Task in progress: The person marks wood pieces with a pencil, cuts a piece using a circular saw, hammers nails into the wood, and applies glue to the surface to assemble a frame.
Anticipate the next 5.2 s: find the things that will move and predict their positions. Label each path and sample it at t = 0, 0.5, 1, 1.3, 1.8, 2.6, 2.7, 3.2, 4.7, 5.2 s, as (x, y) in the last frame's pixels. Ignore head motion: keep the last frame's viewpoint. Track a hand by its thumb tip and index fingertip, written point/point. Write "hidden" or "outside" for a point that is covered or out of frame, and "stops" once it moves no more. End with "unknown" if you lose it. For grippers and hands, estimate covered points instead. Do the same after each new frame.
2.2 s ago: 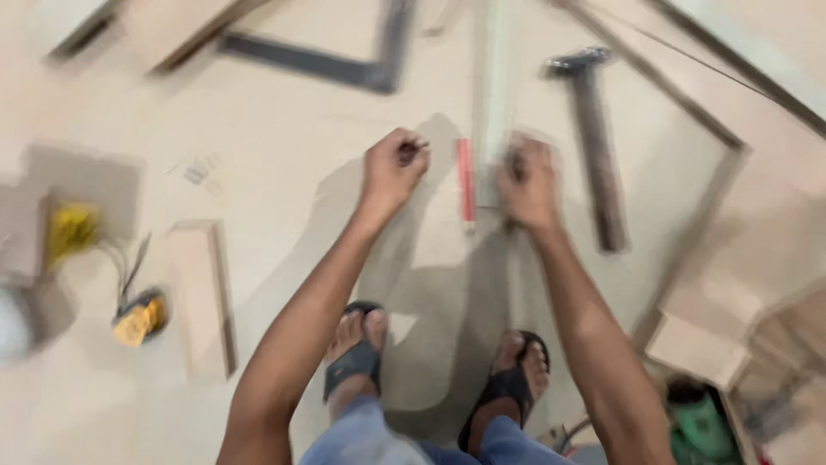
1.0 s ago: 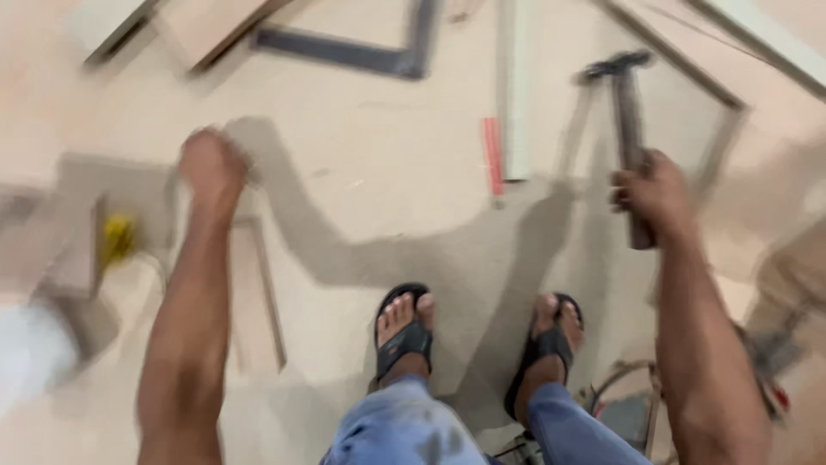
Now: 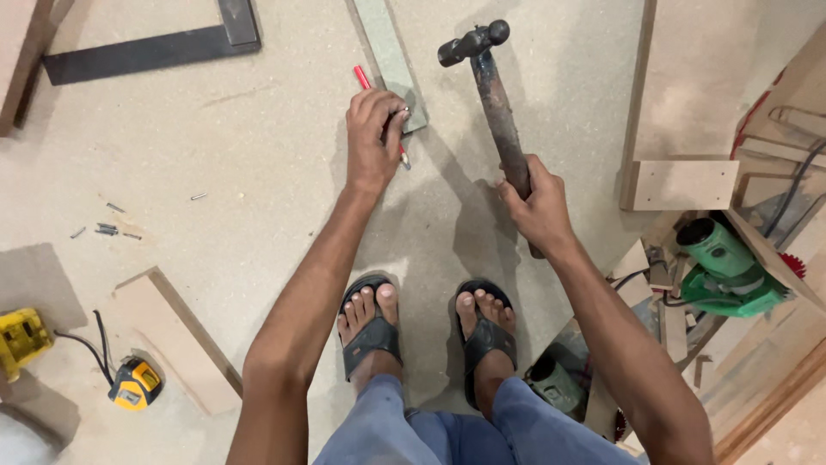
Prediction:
ball-peen hammer: (501, 127) (499, 126) (469, 156) (533, 158) (602, 131) (487, 123) (479, 104) (477, 82) (469, 67) (470, 61)
small steel nail: (405, 111) (410, 109) (413, 133) (415, 147) stops
small steel nail: hidden hidden hidden hidden hidden hidden hidden (90, 235) (320, 61) outside
left hand: (404, 115)/(401, 108) (409, 120)/(403, 106) (413, 122)/(406, 108) (426, 131)/(393, 82) (431, 138)/(382, 73) (437, 163)/(429, 127) (439, 180)/(432, 142) (104, 238)/(91, 224) (314, 67)/(307, 59) outside
right hand: (500, 181)/(509, 170) (501, 189)/(510, 178) (498, 205)/(510, 185) (522, 213)/(543, 189) (535, 219)/(547, 202) (483, 152)/(489, 167) (480, 132)/(478, 147) (478, 93)/(477, 119) (464, 79)/(461, 106) (470, 84)/(462, 106)

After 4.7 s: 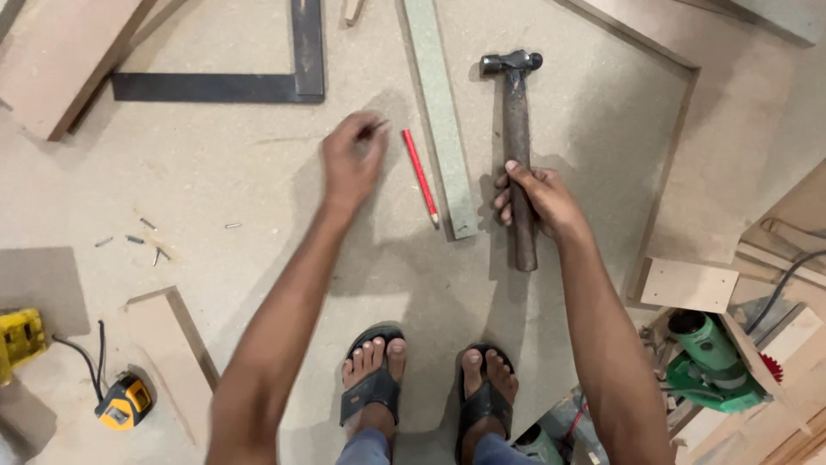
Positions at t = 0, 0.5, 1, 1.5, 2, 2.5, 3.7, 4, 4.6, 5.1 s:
ball-peen hammer: (519, 155) (516, 163) (510, 108) (523, 58) (624, 41) (523, 98) (514, 130) (514, 136) (511, 139) (496, 178)
small steel nail: (382, 124) (425, 26) (425, 29) (425, 37) stops
small steel nail: hidden hidden hidden hidden hidden hidden (281, 176) (436, 126) (445, 123) (445, 127)
left hand: (377, 130)/(371, 121) (423, 28)/(419, 20) (426, 33)/(422, 23) (446, 53)/outside (449, 52)/outside (415, 103)/(383, 50) (283, 178)/(279, 171) (430, 133)/(427, 123) (443, 131)/(438, 121) (444, 135)/(440, 123)
right hand: (510, 162)/(502, 183) (515, 167)/(502, 183) (515, 145)/(525, 140) (520, 106)/(535, 97) (542, 107)/(551, 101) (507, 122)/(515, 138) (498, 151)/(494, 165) (501, 152)/(500, 168) (503, 150)/(498, 159) (516, 225)/(528, 208)

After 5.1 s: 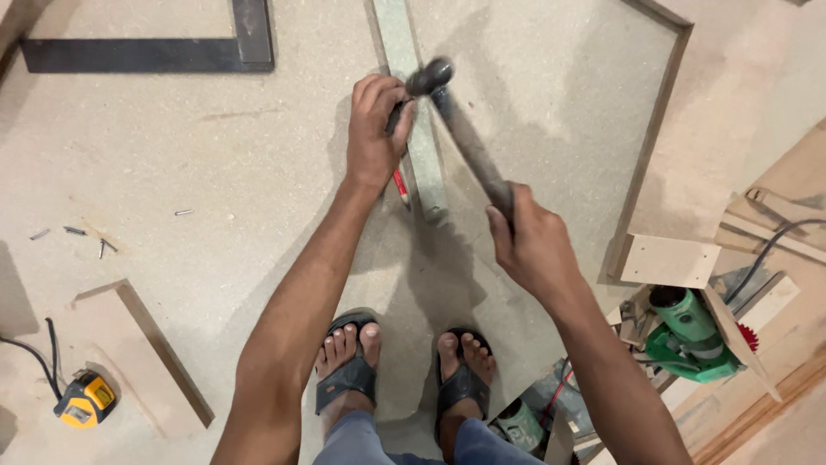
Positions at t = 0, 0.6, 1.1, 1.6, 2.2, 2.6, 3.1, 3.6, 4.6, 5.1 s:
ball-peen hammer: (471, 152) (457, 143) (478, 148) (494, 183) (444, 209) stops
pale green wood strip: (399, 45) (399, 45) (399, 45) (399, 45) (399, 45) (399, 45) (400, 40) (401, 34) outside outside
stained square board with cut corner: hidden hidden hidden outside outside outside (118, 130) (152, 131) stops
left hand: (410, 108)/(404, 94) (435, 126)/(390, 57) (432, 125)/(385, 59) (408, 146)/(374, 98) outside (6, 321)/(49, 280) outside (211, 258)/(196, 233) (87, 298)/outside (43, 446)/outside
right hand: (489, 206)/(502, 188) (483, 201)/(498, 194) (483, 199)/(498, 196) (486, 181)/(516, 141) outside outside (170, 188)/(154, 100) (404, 132)/(449, 93) (121, 332)/(13, 296) outside

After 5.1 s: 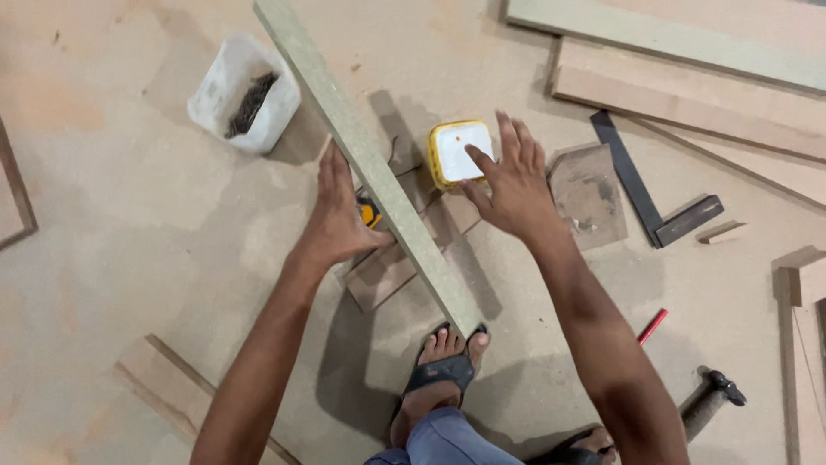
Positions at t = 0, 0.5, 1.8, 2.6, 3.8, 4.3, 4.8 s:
pale green wood strip: (368, 168) (398, 204) (480, 223) (454, 193) (411, 179) (422, 178) (418, 168)
left hand: (401, 235)/(337, 133) (423, 261)/(365, 174) (491, 297)/(456, 191) (475, 262)/(429, 156) (434, 241)/(383, 148) (442, 236)/(393, 143) (440, 211)/(374, 122)
right hand: (469, 183)/(474, 145) (483, 191)/(481, 153) (455, 130)/(435, 55) (450, 187)/(428, 120) (490, 204)/(490, 167) (454, 224)/(427, 171) (474, 258)/(439, 201)

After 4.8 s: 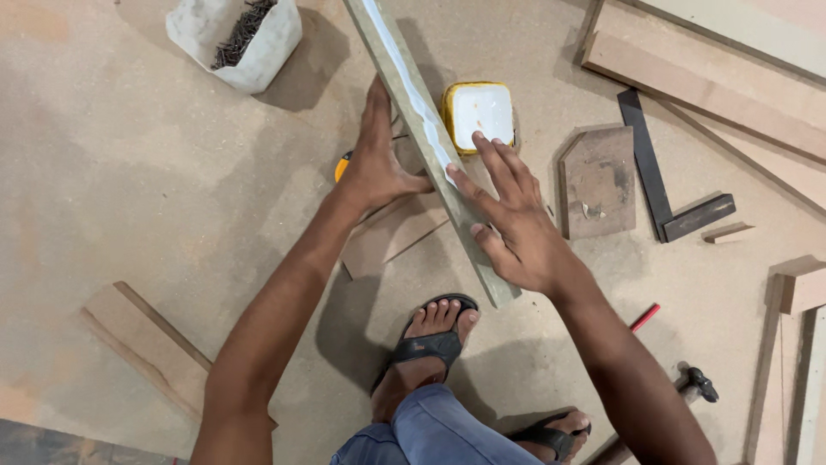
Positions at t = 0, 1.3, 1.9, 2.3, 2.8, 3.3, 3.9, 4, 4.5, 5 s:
pale green wood strip: (426, 129) (393, 108) (528, 147) (497, 28) outside outside outside outside outside (473, 11)
left hand: (445, 179)/(383, 69) (425, 197)/(373, 87) (478, 207)/(497, 173) (409, 100)/(443, 52) (376, 44)/outside (380, 49)/(411, 6) (393, 52)/(425, 6) (396, 51)/(424, 6) (385, 51)/(414, 7) (397, 59)/(425, 18)
right hand: (481, 235)/(450, 169) (488, 193)/(496, 145) (711, 295)/outside (745, 171)/outside (622, 119)/outside (577, 56)/outside (628, 76)/outside (644, 87)/outside (629, 68)/outside (620, 109)/outside

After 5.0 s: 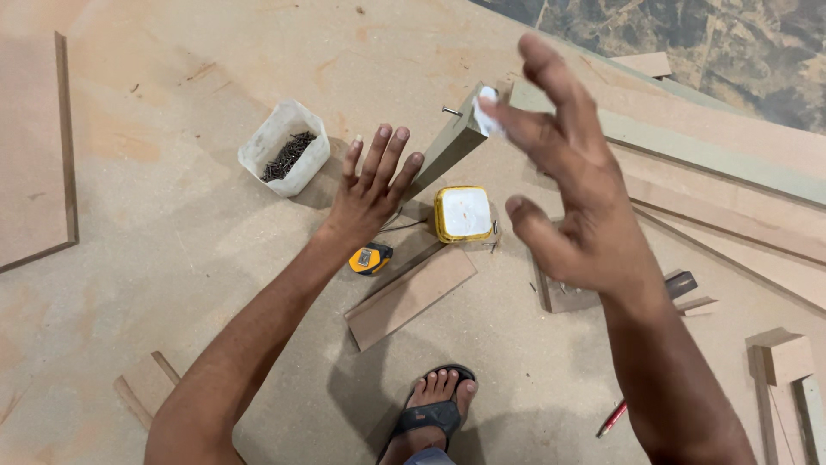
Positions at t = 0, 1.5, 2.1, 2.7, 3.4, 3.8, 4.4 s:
pale green wood strip: (449, 147) (367, 171) (401, 182) (406, 179) (410, 170) (616, 203) (731, 335)
left hand: (400, 176)/(418, 153) (416, 254)/(363, 165) (419, 227)/(369, 140) (422, 203)/(366, 129) (426, 197)/(370, 122) (623, 254)/(599, 158) (704, 363)/(760, 307)
right hand: (521, 206)/(484, 117) (480, 258)/(482, 217) (523, 271)/(498, 222) (510, 303)/(481, 253) (631, 300)/(611, 241) outside outside

